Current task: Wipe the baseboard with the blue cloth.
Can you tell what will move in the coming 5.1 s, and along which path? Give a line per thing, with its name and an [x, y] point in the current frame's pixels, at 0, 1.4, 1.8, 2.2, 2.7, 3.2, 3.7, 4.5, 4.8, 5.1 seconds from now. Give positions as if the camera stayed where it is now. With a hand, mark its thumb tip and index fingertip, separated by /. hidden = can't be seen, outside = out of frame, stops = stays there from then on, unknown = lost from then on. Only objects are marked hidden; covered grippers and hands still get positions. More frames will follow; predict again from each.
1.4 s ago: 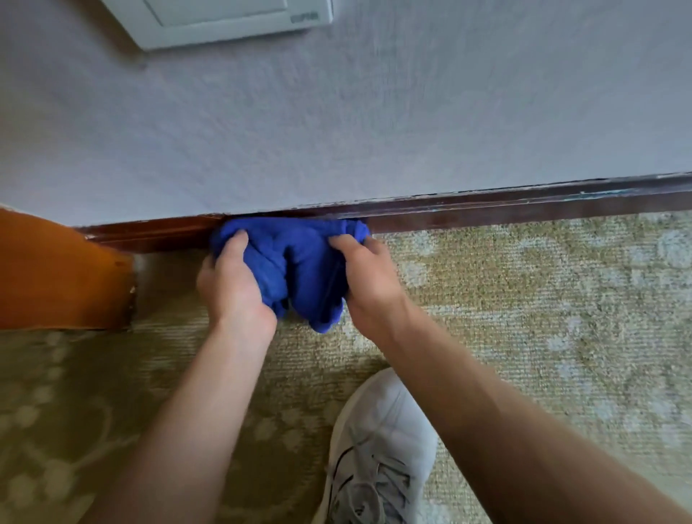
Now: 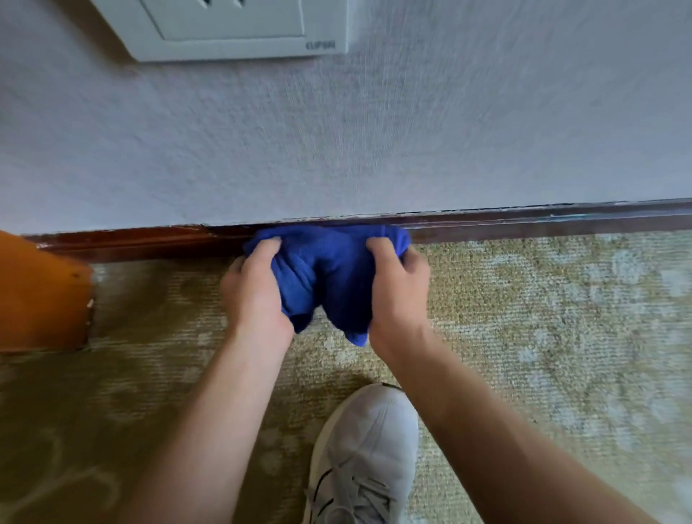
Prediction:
blue cloth: [327, 270] [397, 268] [350, 308] [483, 333] [497, 292] [499, 267] [505, 265] [518, 266] [517, 260] [520, 260]
left hand: [279, 238]/[280, 243] [374, 266]/[377, 264] [300, 281]/[314, 284] [424, 292]/[410, 293] [444, 273]/[441, 274] [452, 246]/[444, 252] [456, 238]/[439, 245] [472, 237]/[461, 234] [453, 227]/[463, 229] [466, 232]/[470, 229]
right hand: [368, 241]/[369, 249] [436, 240]/[429, 238] [385, 253]/[376, 258] [593, 274]/[564, 270] [560, 252]/[565, 273] [543, 238]/[550, 246] [545, 235]/[554, 241] [557, 247]/[559, 254] [564, 236]/[564, 244] [565, 233]/[558, 246]

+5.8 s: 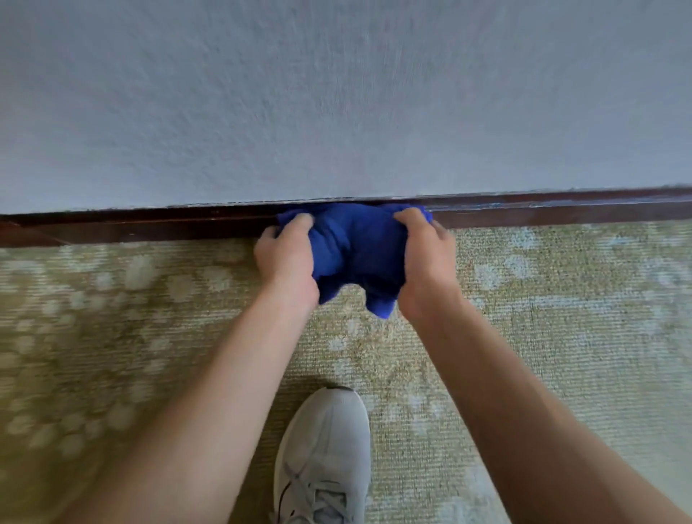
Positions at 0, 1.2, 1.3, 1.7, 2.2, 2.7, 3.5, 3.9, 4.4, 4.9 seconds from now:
blue cloth: [357, 248] [306, 254] [240, 266] [325, 272] [503, 303] [447, 250] [502, 242] [460, 245] [476, 239] [549, 232]
left hand: [308, 218]/[306, 221] [259, 243]/[269, 239] [195, 253]/[198, 248] [273, 253]/[288, 253] [446, 267]/[442, 255] [412, 230]/[407, 236] [469, 220]/[472, 220] [422, 216]/[408, 211] [429, 208]/[423, 204] [498, 209]/[484, 213]
right hand: [394, 218]/[384, 217] [352, 203]/[345, 213] [279, 218]/[273, 227] [345, 204]/[342, 218] [583, 241]/[572, 248] [479, 225]/[496, 223] [550, 213]/[543, 218] [502, 222]/[485, 227] [518, 220]/[502, 223] [607, 207]/[609, 211]

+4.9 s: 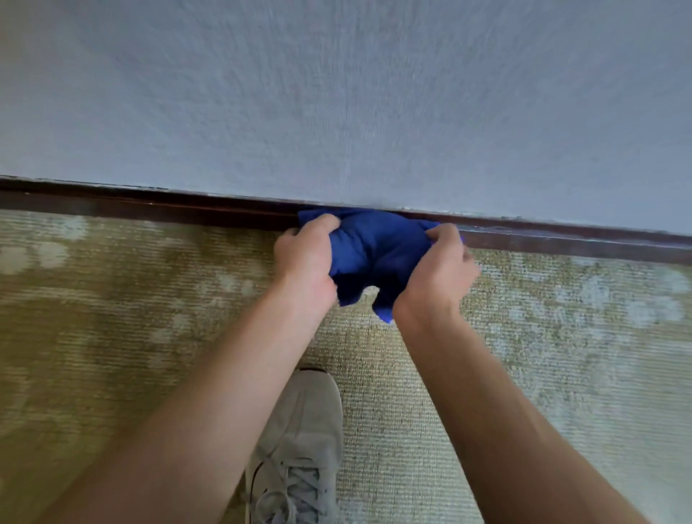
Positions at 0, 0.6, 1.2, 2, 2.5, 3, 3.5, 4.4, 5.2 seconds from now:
blue cloth: [375, 252] [389, 250] [348, 261] [347, 262] [336, 294] [488, 323] [475, 274] [477, 269] [496, 265]
left hand: [333, 221]/[329, 223] [352, 221]/[355, 229] [311, 246]/[319, 246] [304, 242]/[310, 237] [295, 260]/[308, 256] [435, 284]/[431, 266] [438, 247]/[448, 251] [438, 236]/[449, 237] [466, 226]/[443, 223]
right hand: [426, 234]/[421, 239] [455, 228]/[450, 232] [410, 213]/[410, 219] [403, 217]/[394, 223] [369, 247]/[357, 253] [560, 284]/[535, 277] [508, 259]/[502, 252] [522, 254]/[523, 248] [544, 248]/[544, 245]

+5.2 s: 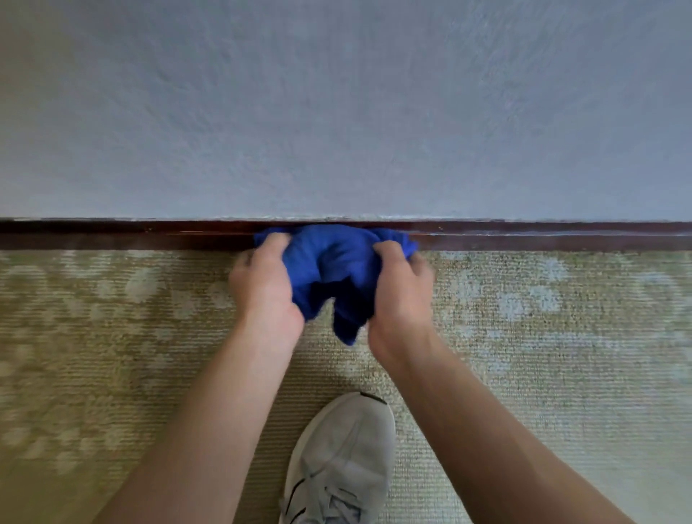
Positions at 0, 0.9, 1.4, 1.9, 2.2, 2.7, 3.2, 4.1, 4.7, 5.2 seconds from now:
blue cloth: [333, 268] [399, 267] [350, 276] [352, 303] [513, 349] [482, 302] [504, 271] [555, 264] [531, 266] [493, 270]
left hand: [298, 230]/[287, 228] [363, 249]/[374, 245] [323, 263]/[331, 264] [308, 284]/[318, 268] [449, 298]/[448, 284] [448, 280]/[444, 273] [491, 243]/[477, 241] [530, 235]/[513, 236] [503, 242]/[506, 236] [463, 246]/[467, 240]
right hand: [375, 247]/[374, 243] [458, 226]/[462, 234] [417, 227]/[425, 239] [386, 248]/[384, 244] [567, 297]/[568, 307] [536, 261]/[515, 266] [533, 247]/[514, 255] [620, 226]/[617, 235] [601, 227]/[589, 237] [554, 222]/[531, 238]

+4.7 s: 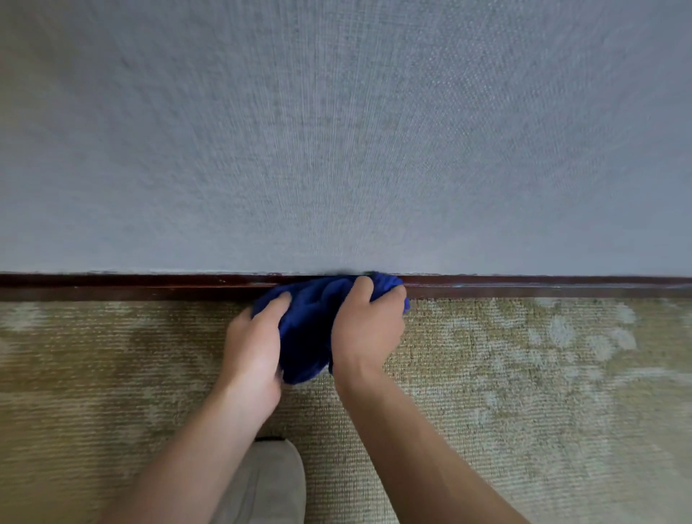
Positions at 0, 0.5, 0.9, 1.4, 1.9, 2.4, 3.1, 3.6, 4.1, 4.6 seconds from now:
blue cloth: [314, 319] [278, 323] [289, 326] [363, 334] [319, 319] [343, 396] [502, 362] [495, 313] [449, 325] [432, 329]
left hand: [289, 295]/[294, 289] [248, 299]/[256, 292] [263, 308]/[269, 299] [325, 288]/[321, 290] [260, 279]/[258, 279] [288, 368]/[297, 357] [453, 341]/[449, 335] [466, 308]/[458, 300] [427, 327]/[427, 319] [411, 330]/[410, 320]
right hand: [372, 281]/[370, 289] [329, 276]/[325, 290] [341, 278]/[333, 291] [398, 307]/[375, 307] [355, 297]/[338, 292] [387, 340]/[376, 346] [542, 319]/[531, 333] [564, 278]/[542, 284] [487, 282]/[489, 297] [471, 277]/[449, 288]

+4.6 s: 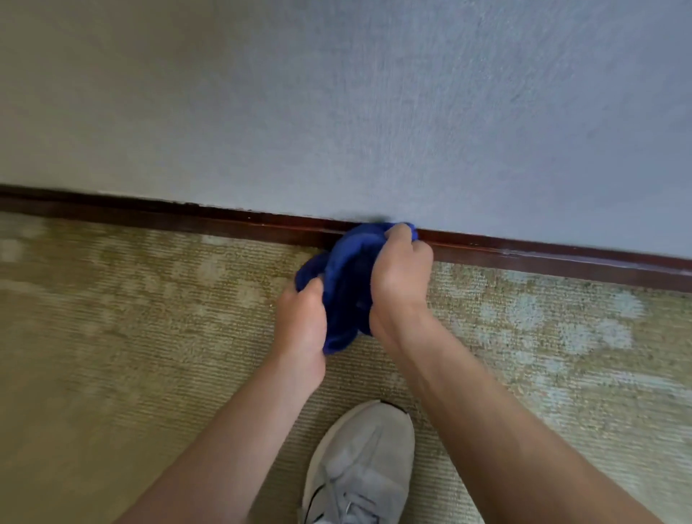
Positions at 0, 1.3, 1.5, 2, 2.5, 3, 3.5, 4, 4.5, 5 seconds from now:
blue cloth: [348, 281] [294, 262] [453, 273] [560, 362] [508, 331] [616, 301] [587, 303] [552, 308] [573, 308] [640, 324]
left hand: [325, 277]/[335, 271] [239, 209]/[239, 208] [411, 240]/[409, 247] [482, 318]/[488, 316] [459, 276]/[449, 274] [568, 265]/[545, 263] [543, 257]/[526, 256] [534, 256]/[532, 264] [539, 258]/[529, 259] [633, 269]/[622, 277]
right hand: [395, 229]/[376, 240] [340, 255]/[320, 254] [503, 261]/[478, 260] [638, 333]/[646, 336] [584, 305]/[570, 307] outside/[675, 286] [644, 279]/[619, 274] [586, 297]/[554, 292] [613, 294]/[580, 285] [671, 300]/[619, 298]

